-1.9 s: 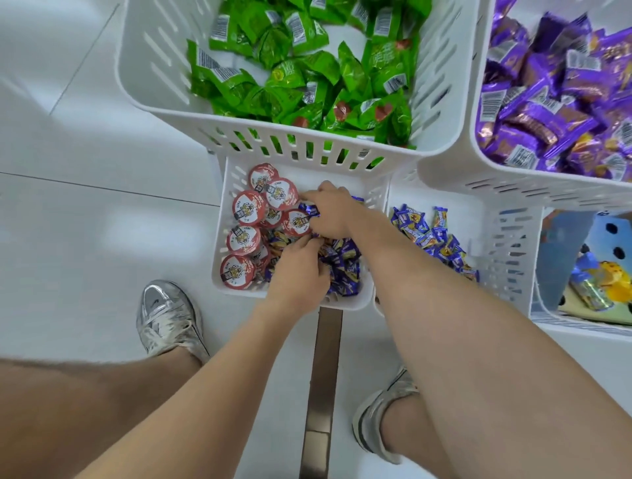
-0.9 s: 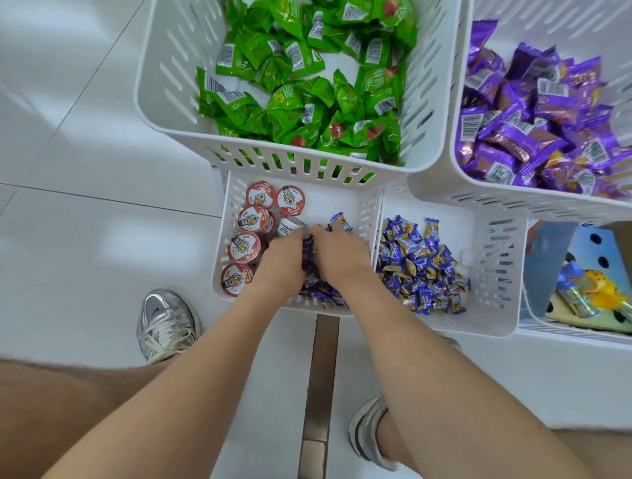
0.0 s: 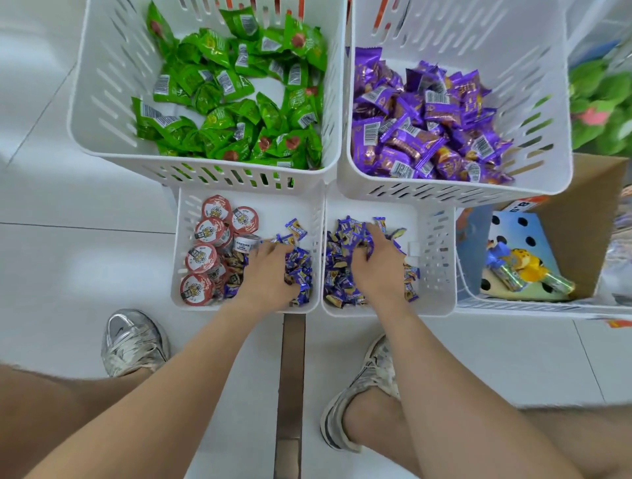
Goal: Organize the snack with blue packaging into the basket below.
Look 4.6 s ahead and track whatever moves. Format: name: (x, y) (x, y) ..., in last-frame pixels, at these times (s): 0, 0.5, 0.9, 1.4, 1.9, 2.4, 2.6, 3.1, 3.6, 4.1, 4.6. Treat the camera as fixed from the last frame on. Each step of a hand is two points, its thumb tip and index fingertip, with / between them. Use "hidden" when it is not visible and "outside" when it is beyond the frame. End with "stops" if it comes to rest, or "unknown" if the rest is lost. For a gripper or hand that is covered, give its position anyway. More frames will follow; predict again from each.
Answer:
handful of blue candies: (292, 261) (300, 264) (292, 259) (270, 218) (369, 236) hidden hidden hidden hidden hidden hidden
red-lidded jelly cup: (244, 220) (244, 220) (244, 220) (244, 220) (244, 220) (244, 220) (244, 220) (244, 220) (251, 212) (273, 206) (267, 216)
red-lidded jelly cup: (209, 231) (209, 231) (209, 231) (209, 231) (209, 231) (209, 231) (209, 231) (209, 231) (227, 210) (203, 214) (203, 214)
red-lidded jelly cup: (201, 259) (201, 259) (201, 259) (201, 259) (201, 259) (201, 259) (204, 253) (223, 240) hidden hidden hidden
left hand: (296, 288)/(289, 251) (310, 293)/(309, 248) (295, 269)/(301, 247) (278, 221)/(269, 208) (395, 245)/(370, 215) (246, 280)/(248, 269) (217, 298)/(224, 275) (211, 283)/(221, 242) (237, 247)/(221, 224) (233, 263)/(231, 225) (240, 263)/(226, 234)
right hand: (362, 248)/(372, 223) (356, 250)/(342, 245) (350, 244)/(333, 241) (369, 249)/(353, 242) (415, 259)/(402, 253) (303, 256)/(293, 253) (275, 288)/(264, 266) (273, 265)/(259, 234) (252, 266)/(248, 256) (298, 238)/(281, 225) (283, 250)/(276, 230)

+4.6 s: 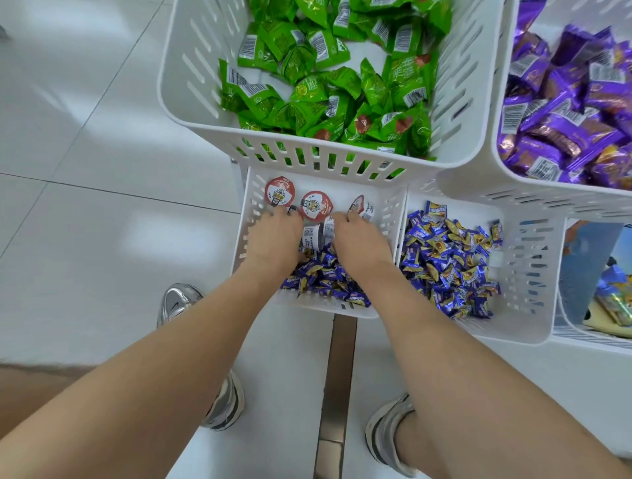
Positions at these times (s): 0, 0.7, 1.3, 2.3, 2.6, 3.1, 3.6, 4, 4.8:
handful of blue candies: hidden hidden hidden hidden hidden hidden (314, 268) (320, 271) (382, 238)
handful of blue candies: hidden hidden hidden hidden hidden hidden hidden (274, 261) (300, 249)
red-lidded jelly cup: hidden (338, 192) (343, 205) (342, 212) stops
red-lidded jelly cup: (318, 235) (318, 235) (318, 235) (328, 225) (323, 238) stops
left hand: (301, 253)/(289, 221) (292, 246)/(282, 207) (278, 228)/(299, 195) (285, 226)/(311, 197) (293, 226)/(313, 200) (285, 241)/(291, 231) (268, 277)/(272, 253) (284, 284)/(277, 259) (304, 256)/(300, 240)
right hand: (347, 243)/(342, 221) (351, 238)/(333, 215) (333, 249)/(326, 212) (354, 251)/(340, 242) (348, 261)/(338, 251) (341, 263)/(330, 258) (296, 281)/(319, 255) (315, 272)/(312, 268) (376, 239)/(371, 224)

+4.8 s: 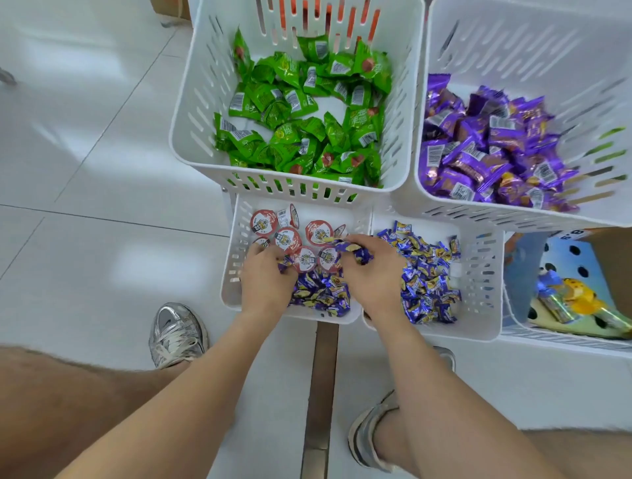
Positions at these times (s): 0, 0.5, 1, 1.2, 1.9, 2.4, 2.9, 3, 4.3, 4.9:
handful of blue candies: (354, 251) (433, 263) hidden hidden hidden hidden hidden hidden hidden hidden
handful of blue candies: (284, 263) (400, 263) hidden hidden hidden hidden hidden hidden hidden hidden
handful of blue candies: hidden hidden (297, 287) (297, 287) (284, 285) (300, 286) (298, 288) (299, 287) (437, 259) hidden
left hand: (287, 269)/(284, 255) (412, 285)/(409, 245) (278, 297)/(255, 288) (273, 300)/(264, 286) (265, 284)/(264, 272) (292, 300)/(297, 285) (299, 302)/(302, 287) (295, 301)/(302, 288) (402, 271)/(415, 257) (283, 294)/(273, 286)
right hand: (348, 252)/(344, 239) (426, 262)/(433, 244) (332, 273)/(325, 271) (308, 293)/(296, 293) (310, 299)/(299, 290) (316, 296)/(314, 279) (308, 302)/(307, 287) (310, 306)/(305, 287) (442, 265)/(439, 246) (320, 279)/(317, 270)

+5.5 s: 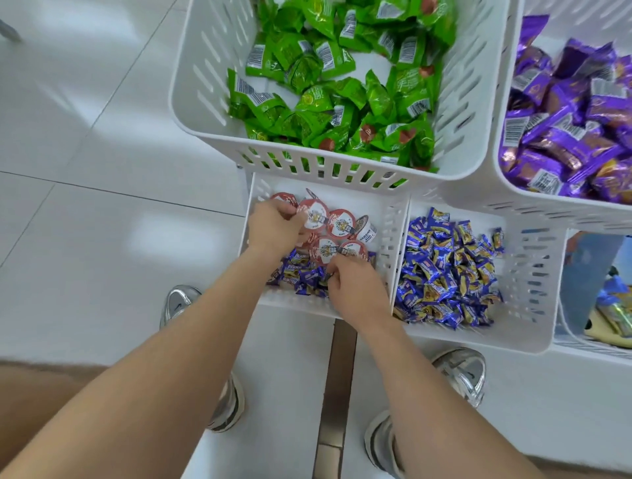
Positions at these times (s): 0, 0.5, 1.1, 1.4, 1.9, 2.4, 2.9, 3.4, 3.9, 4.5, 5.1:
handful of blue candies: hidden (309, 279) (313, 275) (310, 277) (317, 274) (410, 236) (500, 267) hidden hidden hidden hidden
handful of blue candies: hidden hidden hidden hidden (301, 276) (298, 259) (371, 233) hidden hidden hidden hidden
red-lidded jelly cup: (341, 222) (341, 222) (341, 222) (341, 222) (341, 222) (341, 222) (341, 222) (341, 222) (341, 222) (332, 244) hidden
left hand: (303, 217)/(298, 215) (288, 223)/(292, 219) (297, 280)/(303, 259) (302, 301)/(301, 275) (305, 287)/(312, 277) (301, 262)/(295, 271) (384, 231)/(381, 234) (338, 255)/(348, 249) (294, 288)/(296, 274) (302, 290)/(313, 292) (297, 291)/(310, 297)
right hand: (339, 274)/(330, 272) (330, 275)/(324, 272) (299, 301)/(309, 259) (299, 294)/(304, 275) (319, 277)/(322, 268) (399, 224)/(394, 232) (477, 260)/(467, 277) (443, 253)/(427, 256) (325, 283)/(329, 265) (345, 253)/(352, 247) (303, 250)/(306, 240)

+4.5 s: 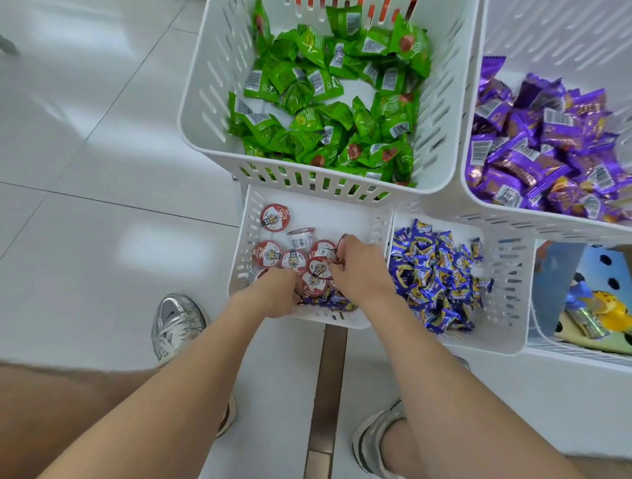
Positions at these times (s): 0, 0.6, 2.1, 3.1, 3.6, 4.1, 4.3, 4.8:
handful of blue candies: hidden hidden hidden (336, 298) (336, 298) (333, 299) (350, 293) (400, 279)
left hand: (293, 296)/(304, 299) (289, 298)/(302, 304) (445, 289)/(447, 262) (295, 263)/(305, 239) (298, 296)/(304, 246) (307, 271)/(310, 266) (303, 279)/(300, 269) (303, 287)/(300, 270)
right hand: (334, 261)/(342, 256) (295, 258)/(298, 249) (468, 273)/(459, 279) (358, 293)/(348, 284) (351, 275)/(345, 244) (339, 286)/(326, 277) (323, 302)/(323, 285) (346, 280)/(339, 269)

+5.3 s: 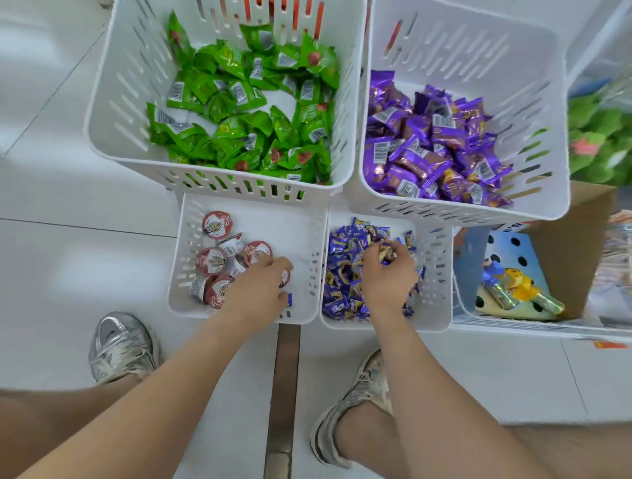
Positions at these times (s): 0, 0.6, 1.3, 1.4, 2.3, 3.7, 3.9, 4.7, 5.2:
small blue candy: hidden hidden hidden hidden hidden hidden hidden (199, 258) (237, 250)
left hand: (281, 291)/(288, 271) (236, 298)/(230, 262) (240, 254)/(235, 244) (239, 256)/(228, 243) (262, 292)/(253, 263) (235, 300)/(231, 309) (221, 301)/(229, 303) (177, 260)/(197, 246) (182, 285)/(192, 279)
right hand: (379, 245)/(380, 246) (294, 282)/(285, 270) (284, 281)/(278, 251) (288, 280)/(283, 257) (294, 289)/(285, 279) (271, 303)/(269, 301) (256, 304)/(271, 312) (214, 281)/(191, 259) (257, 270)/(246, 262)

